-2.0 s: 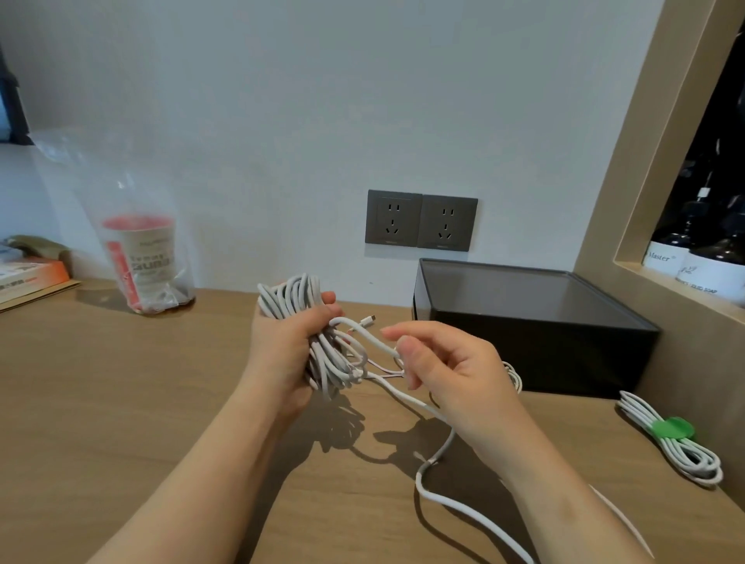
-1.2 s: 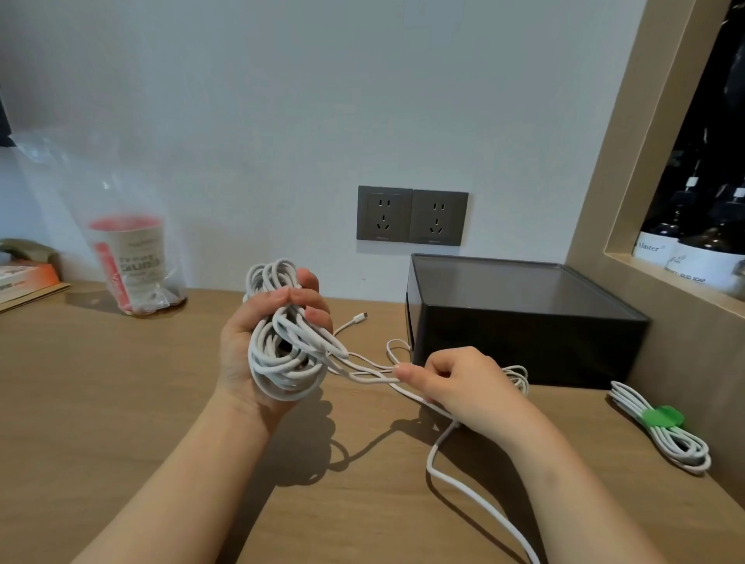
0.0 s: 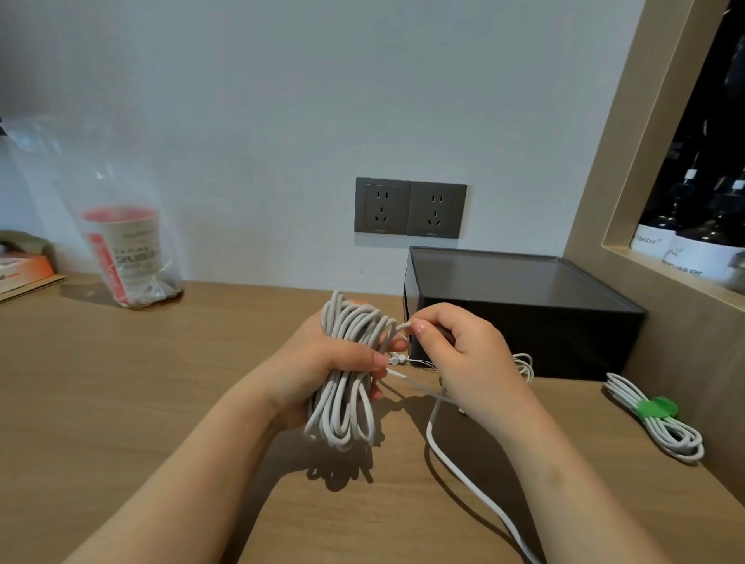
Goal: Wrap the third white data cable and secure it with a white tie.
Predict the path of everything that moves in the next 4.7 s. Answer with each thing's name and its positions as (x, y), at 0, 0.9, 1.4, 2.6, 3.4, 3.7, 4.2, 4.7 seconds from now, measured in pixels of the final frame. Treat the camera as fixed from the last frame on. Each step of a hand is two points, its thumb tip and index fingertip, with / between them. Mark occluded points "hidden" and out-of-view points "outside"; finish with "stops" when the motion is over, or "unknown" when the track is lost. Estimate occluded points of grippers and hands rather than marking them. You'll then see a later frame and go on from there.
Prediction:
long white data cable: (348, 369) (362, 370) (359, 379) (315, 327) (327, 335) (344, 357) (327, 349) (335, 349)
left hand: (390, 371)/(390, 340) (396, 369)/(382, 321) (389, 386)/(391, 327) (340, 310)/(335, 287) (349, 325)/(352, 303) (373, 358)/(373, 337) (356, 349)/(355, 328) (362, 349)/(354, 306)
right hand: (409, 317)/(399, 327) (411, 311)/(406, 314) (397, 324)/(394, 319) (355, 352)/(337, 335) (375, 330)/(359, 335) (407, 341)/(396, 309) (490, 281)/(480, 316) (433, 336)/(444, 274)

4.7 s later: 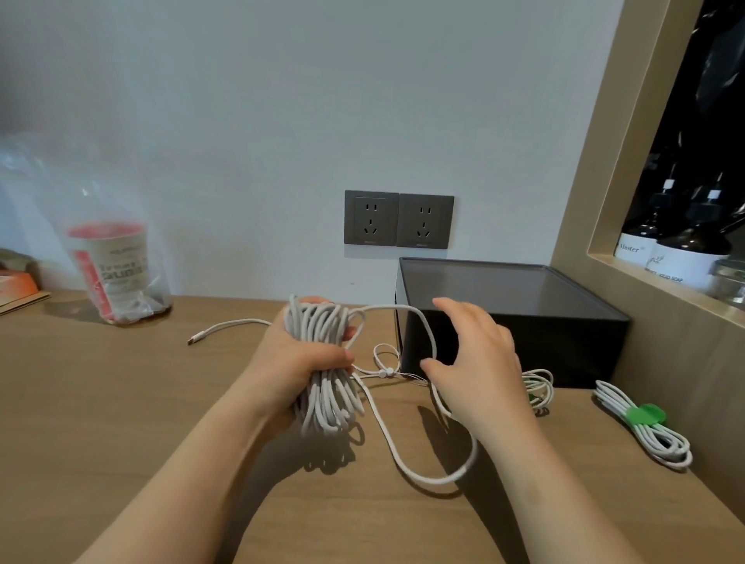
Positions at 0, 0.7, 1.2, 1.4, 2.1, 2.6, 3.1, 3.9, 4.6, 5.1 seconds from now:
long white data cable: (325, 364) (307, 350) (310, 351) (311, 352) (244, 336) (270, 332) (281, 322) (301, 361) (330, 406) (341, 412)
left hand: (352, 363)/(343, 319) (335, 340)/(340, 318) (344, 294)/(318, 301) (343, 313)/(300, 284) (265, 316)/(268, 314) (287, 312)/(287, 303) (308, 313)/(297, 276) (331, 331)/(361, 316) (363, 396)/(393, 384) (372, 410)/(388, 400)
right hand: (423, 348)/(433, 286) (434, 306)/(414, 310) (360, 353)/(340, 343) (344, 362)/(323, 343) (361, 380)/(354, 387) (376, 383)/(382, 381) (396, 331)/(362, 372) (467, 321)/(454, 314) (439, 329)/(417, 344) (447, 311)/(405, 330)

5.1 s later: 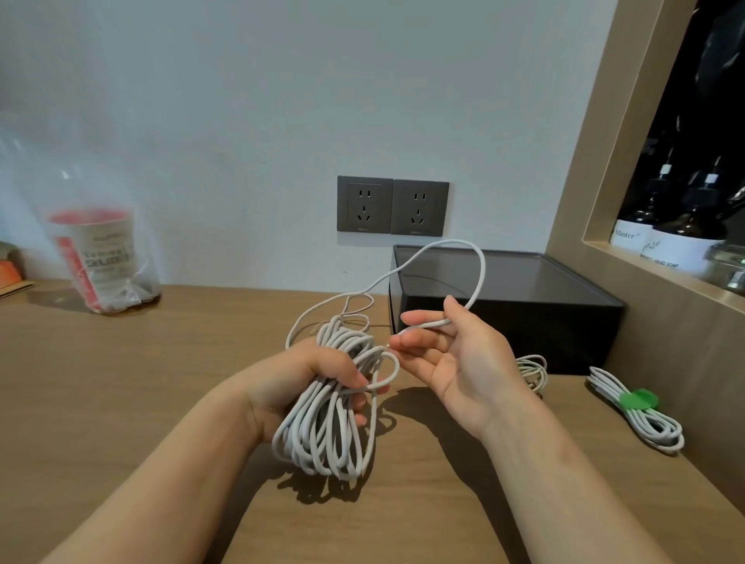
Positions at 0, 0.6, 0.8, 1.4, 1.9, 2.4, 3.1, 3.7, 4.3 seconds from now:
long white data cable: (332, 398) (333, 384) (337, 382) (318, 352) (327, 333) (299, 328) (273, 316) (277, 319) (254, 315)
left hand: (363, 396)/(381, 386) (360, 389)/(368, 355) (365, 381)/(367, 343) (344, 352)/(334, 304) (339, 344)/(345, 300) (327, 292)/(297, 277) (296, 293)/(271, 272) (296, 281)/(288, 279) (262, 280)/(271, 291)
right hand: (440, 296)/(397, 315) (438, 290)/(395, 308) (442, 284)/(398, 297) (478, 294)/(455, 306) (410, 319)/(402, 308) (371, 324)/(356, 282) (334, 360)/(307, 336) (333, 359)/(332, 375) (337, 368)/(326, 390)

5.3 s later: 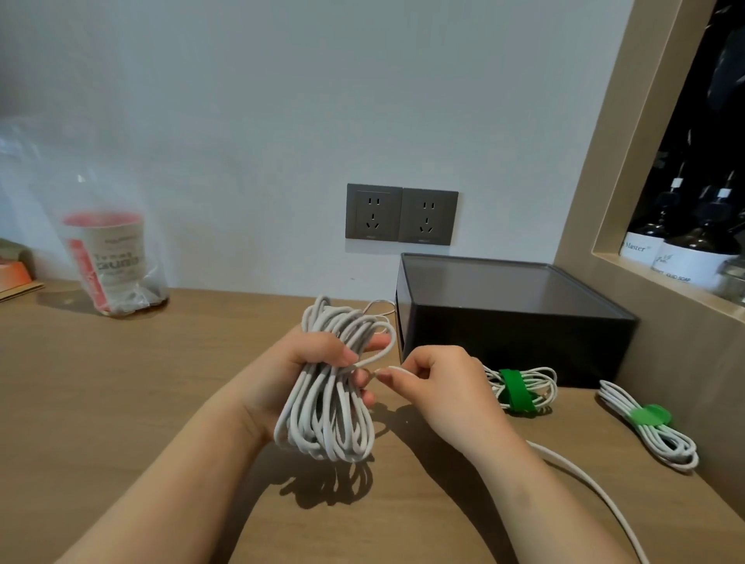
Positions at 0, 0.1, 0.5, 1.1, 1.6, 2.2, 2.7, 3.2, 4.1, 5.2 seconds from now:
long white data cable: (332, 381) (331, 383) (327, 391) (331, 390) (343, 394) (309, 348) (305, 352) (287, 337) (302, 352) (343, 382)
left hand: (356, 383)/(393, 354) (355, 378)/(391, 357) (360, 392)/(379, 361) (358, 389)/(358, 354) (371, 400)/(373, 346) (337, 310)/(308, 295) (346, 308)/(310, 293) (299, 308)/(292, 307) (329, 310)/(355, 315) (374, 380)/(361, 333)
right hand: (375, 361)/(391, 381) (382, 362)/(378, 366) (392, 344)/(408, 364) (398, 336)/(386, 354) (402, 328)/(386, 340) (400, 326)/(379, 307) (336, 367)/(314, 342) (345, 360)/(316, 350) (355, 395)/(389, 415) (393, 354)/(401, 337)

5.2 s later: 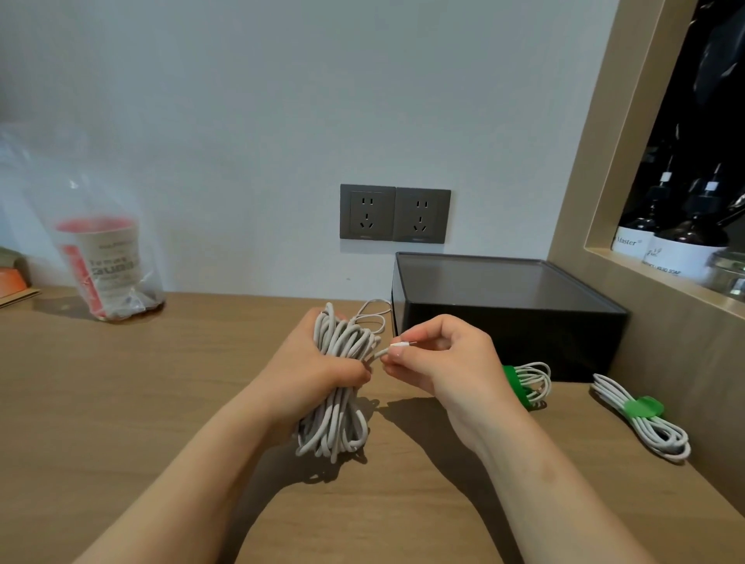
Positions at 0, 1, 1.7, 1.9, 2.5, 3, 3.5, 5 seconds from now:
long white data cable: (338, 381) (290, 355) (291, 334) (288, 331) (304, 368) (355, 391) (345, 382) (375, 390)
white cord tie: (372, 316) (372, 316) (365, 310) (365, 311) (422, 364) (431, 368) (404, 385) (428, 358)
left hand: (369, 379)/(355, 333) (305, 335)/(275, 315) (298, 317)/(274, 303) (294, 313)/(271, 299) (313, 345)/(292, 330) (387, 376)/(394, 366) (368, 364)/(381, 355) (410, 390)/(393, 338)
right hand: (387, 353)/(394, 336) (330, 354)/(314, 341) (357, 338)/(347, 312) (358, 329)/(350, 323) (452, 364)/(443, 341) (440, 343)/(440, 323) (407, 367)/(384, 368) (440, 341)/(429, 341)

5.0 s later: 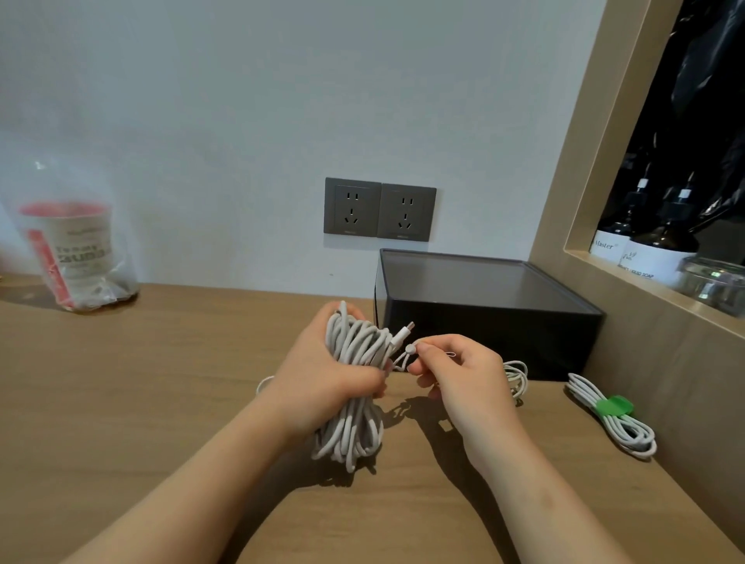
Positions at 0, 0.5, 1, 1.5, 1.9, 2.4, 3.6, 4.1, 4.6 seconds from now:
long white data cable: (353, 386) (316, 367) (327, 370) (361, 389) (353, 385) (337, 385) (326, 363) (302, 349) (331, 353)
white cord tie: (406, 355) (404, 347) (408, 368) (412, 350) (409, 353) (436, 351) (447, 349) (368, 357) (360, 340)
left hand: (387, 386)/(372, 334) (352, 364)/(334, 318) (360, 363)/(343, 319) (393, 380)/(386, 342) (383, 374)/(382, 340) (367, 372)/(370, 343) (350, 347)/(345, 319) (317, 323)/(313, 324) (346, 335)/(336, 330)
right hand: (419, 338)/(409, 338) (470, 329)/(456, 324) (449, 329)/(436, 331) (405, 333)/(399, 334) (434, 329)/(426, 330) (496, 327)/(490, 323) (472, 330)/(465, 302) (345, 357)/(372, 343) (347, 346)/(357, 327)

